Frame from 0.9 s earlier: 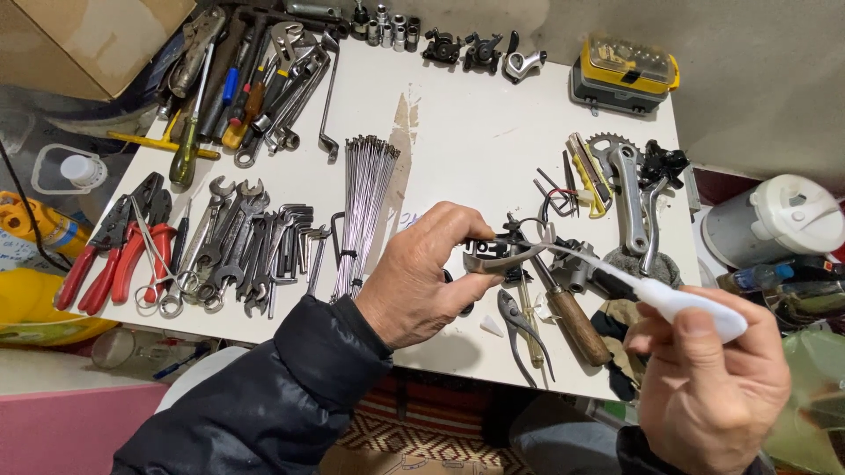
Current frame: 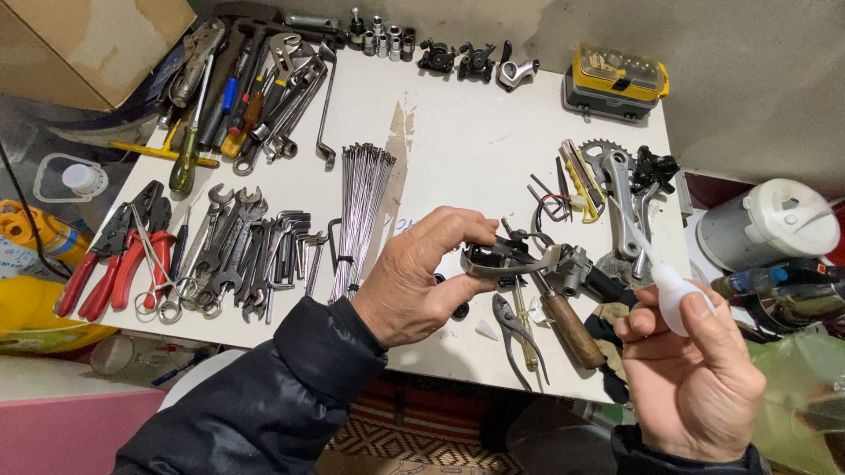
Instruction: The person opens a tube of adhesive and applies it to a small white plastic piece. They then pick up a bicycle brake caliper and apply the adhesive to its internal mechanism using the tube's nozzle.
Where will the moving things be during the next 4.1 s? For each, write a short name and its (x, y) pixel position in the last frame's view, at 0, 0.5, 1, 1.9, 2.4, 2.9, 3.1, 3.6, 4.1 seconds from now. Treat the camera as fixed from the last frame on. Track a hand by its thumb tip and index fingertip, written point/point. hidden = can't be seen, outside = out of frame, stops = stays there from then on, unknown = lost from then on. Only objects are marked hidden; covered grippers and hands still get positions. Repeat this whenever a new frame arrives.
black and silver bicycle brake part: (507, 260) (503, 266) (499, 267) (513, 275) (512, 275) (504, 269) (504, 266) (502, 256) (477, 231)
white adhesive bottle with long nozzle: (676, 293) (663, 292) (650, 292) (648, 295) (648, 295) (644, 298) (640, 296) (624, 292) (588, 263)
left hand: (494, 285)/(494, 254) (491, 290)/(498, 259) (492, 286)/(500, 253) (503, 296)/(512, 264) (500, 296)/(513, 261) (496, 290)/(507, 258) (497, 286)/(507, 255) (487, 285)/(505, 255) (468, 254)/(474, 223)
right hand: (695, 302)/(682, 279) (682, 303)/(667, 282) (670, 305)/(655, 283) (669, 307)/(654, 287) (668, 307)/(655, 286) (662, 310)/(646, 285) (651, 313)/(642, 278) (632, 309)/(630, 279) (592, 273)/(590, 245)

